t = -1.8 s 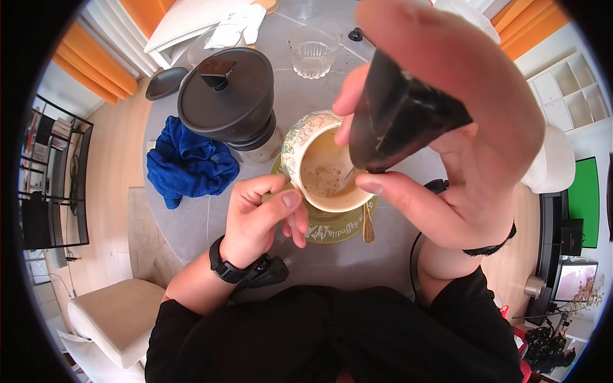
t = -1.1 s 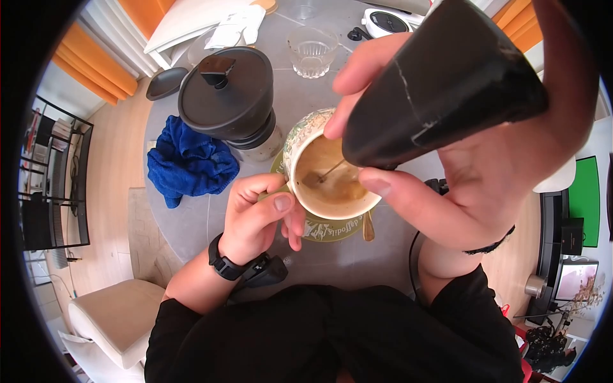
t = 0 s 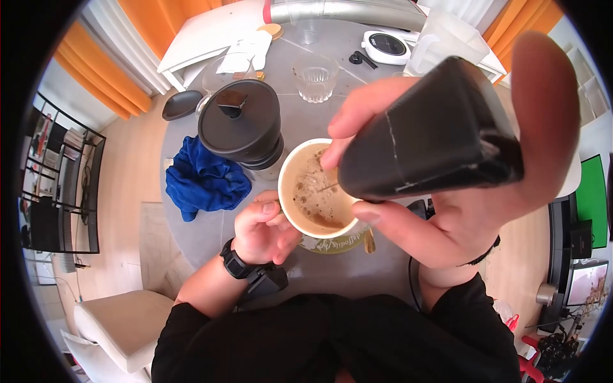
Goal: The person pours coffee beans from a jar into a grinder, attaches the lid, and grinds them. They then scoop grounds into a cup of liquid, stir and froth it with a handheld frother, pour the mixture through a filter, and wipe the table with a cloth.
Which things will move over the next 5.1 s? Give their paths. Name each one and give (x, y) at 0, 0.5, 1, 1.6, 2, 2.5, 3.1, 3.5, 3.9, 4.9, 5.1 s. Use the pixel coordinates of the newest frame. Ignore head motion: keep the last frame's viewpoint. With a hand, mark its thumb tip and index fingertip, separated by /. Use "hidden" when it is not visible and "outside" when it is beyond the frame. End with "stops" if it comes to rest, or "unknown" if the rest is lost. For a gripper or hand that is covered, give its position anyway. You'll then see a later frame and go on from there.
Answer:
floral mug with green handle: (323, 189) (324, 188) (344, 196) (343, 202) (323, 203) (318, 206) (320, 205) (320, 203) (322, 189) (326, 183) (327, 185)
black handheld milk frother: hidden (428, 142) (402, 116) (381, 137) (329, 154) (311, 166) (311, 162) (310, 166) (328, 134) (329, 127) (329, 126)
left hand: (262, 193)/(267, 222) (267, 197)/(271, 224) (282, 195)/(269, 235) (290, 196)/(275, 241) (294, 217)/(298, 251) (290, 221)/(292, 250) (289, 212)/(290, 233) (296, 206)/(290, 228) (304, 199)/(291, 205) (307, 197)/(292, 197) (305, 195)/(289, 199)

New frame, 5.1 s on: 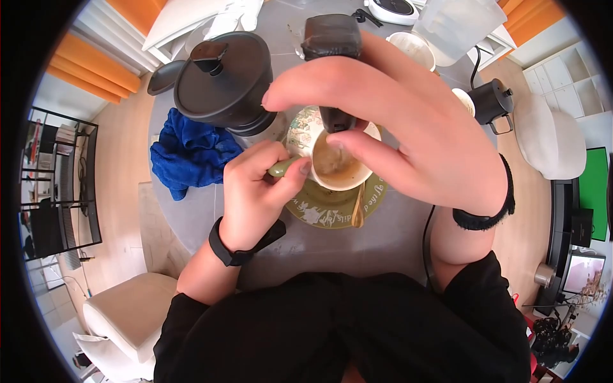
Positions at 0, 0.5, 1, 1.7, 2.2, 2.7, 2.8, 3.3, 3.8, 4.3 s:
floral mug with green handle: (330, 150) (338, 154) (337, 152) (335, 147) (340, 147) (345, 158) (344, 157) (339, 152) (337, 149) (332, 138)
black handheld milk frother: (334, 77) (340, 60) (381, 47) (398, 56) (390, 53) (375, 57) (375, 57) (372, 72) (382, 54) (381, 62)
left hand: (305, 163)/(286, 169) (302, 160)/(293, 174) (288, 153)/(295, 171) (270, 149)/(305, 151) (278, 146)/(295, 181) (291, 154)/(298, 192) (293, 154)/(300, 193) (288, 152)/(297, 186) (297, 159)/(292, 192) (293, 160)/(284, 180)
right hand: (350, 135)/(291, 102) (357, 146)/(298, 110) (362, 133)/(310, 103) (355, 136)/(323, 92) (365, 121)/(312, 78) (365, 102)/(312, 67) (370, 105)/(316, 66) (369, 124)/(349, 87) (360, 118)/(347, 91) (370, 116)/(337, 64)

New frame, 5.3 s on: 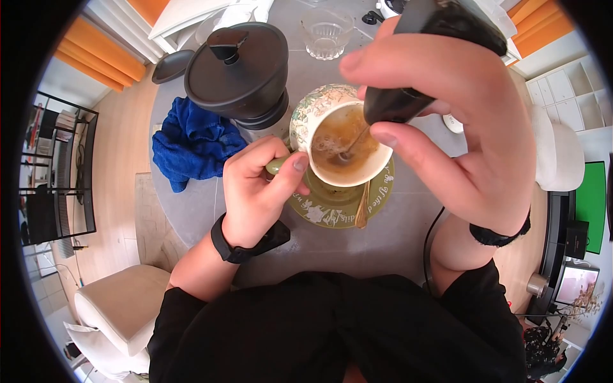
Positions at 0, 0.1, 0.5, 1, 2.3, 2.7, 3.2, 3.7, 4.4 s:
floral mug with green handle: (343, 137) (343, 137) (342, 138) (343, 139) (343, 142) (342, 141) (341, 139) (341, 141) (337, 149)
black handheld milk frother: (417, 67) (416, 67) (413, 69) (411, 71) (406, 69) (407, 69) (410, 70) (409, 70) (397, 65)
right hand: (391, 120)/(369, 68) (391, 119)/(372, 69) (387, 123)/(362, 72) (385, 121)/(363, 70) (384, 128)/(351, 86) (383, 128)/(348, 87) (383, 127)/(352, 84) (386, 126)/(351, 86) (379, 134)/(339, 103)

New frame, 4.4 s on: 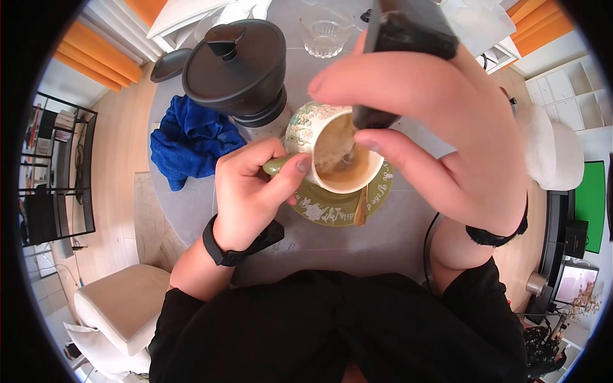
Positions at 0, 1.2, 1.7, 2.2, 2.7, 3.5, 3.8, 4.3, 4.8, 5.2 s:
floral mug with green handle: (335, 146) (343, 171) (348, 174) (364, 177) (352, 139) (350, 129) (350, 121) (365, 152) (365, 160) (364, 162)
black handheld milk frother: (395, 59) (381, 59) (384, 58) (403, 56) (435, 54) (473, 51) (465, 51) (452, 48) (447, 49) (446, 52)
left hand: (303, 159)/(289, 176) (297, 143)/(284, 194) (296, 146)/(274, 189) (311, 166)/(305, 205) (312, 163)/(346, 179) (316, 175)/(346, 179) (314, 164)/(343, 172) (308, 168)/(296, 207) (300, 168)/(284, 207) (300, 172)/(287, 207)
right hand: (377, 129)/(337, 97) (382, 143)/(334, 106) (384, 141)/(337, 107) (376, 130)/(337, 108) (398, 141)/(350, 116) (397, 141)/(360, 113) (403, 141)/(363, 111) (393, 129)/(369, 79) (404, 128)/(379, 74) (406, 133)/(373, 81)

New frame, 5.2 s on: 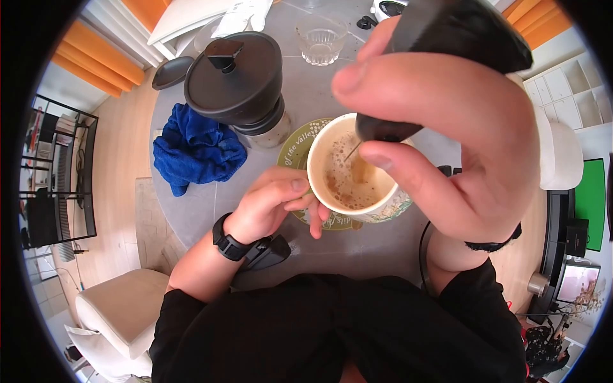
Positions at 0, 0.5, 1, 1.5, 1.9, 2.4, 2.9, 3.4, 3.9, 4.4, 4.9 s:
floral mug with green handle: (358, 168) (356, 164) (348, 154) (343, 153) (343, 154) (340, 157) (339, 154) (339, 151) stops
black handheld milk frother: (428, 63) (406, 72) (415, 69) (402, 70) (397, 73) (391, 74) (395, 75) (400, 75) (404, 77) stops
left hand: (298, 178)/(286, 212) (311, 188)/(317, 205) (310, 180)/(305, 197) (310, 177)/(298, 195) (303, 168)/(300, 196) (308, 172)/(299, 193) (305, 173)/(291, 193) (303, 175)/(288, 192) (297, 175)/(291, 193) stops
right hand: (393, 141)/(359, 96) (381, 154)/(353, 107) (404, 127)/(371, 84) (387, 130)/(365, 85) (383, 127)/(370, 97) (369, 137)/(361, 105) (365, 140)/(358, 100) (371, 141)/(351, 101) (386, 140)/(353, 108) (378, 136)/(359, 101) (382, 148)/(357, 103)

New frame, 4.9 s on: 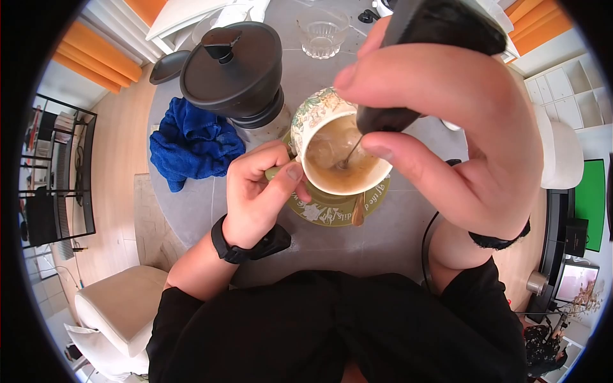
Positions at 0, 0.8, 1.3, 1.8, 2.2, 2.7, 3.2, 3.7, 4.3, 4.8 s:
floral mug with green handle: (341, 142) (341, 143) (341, 144) (341, 145) (341, 146) (341, 147) (342, 149) (345, 152) (349, 155) (351, 157)
black handheld milk frother: (415, 65) (413, 65) (414, 65) (414, 68) (413, 68) (414, 69) (413, 69) (410, 70) (421, 69) (429, 68)
right hand: (389, 140)/(362, 91) (377, 143)/(357, 93) (378, 139)/(357, 97) (390, 132)/(365, 95) (385, 143)/(356, 97) (381, 139)/(352, 97) (379, 137)/(354, 96) (381, 140)/(350, 102) (372, 144)/(355, 106) (395, 150)/(369, 107)

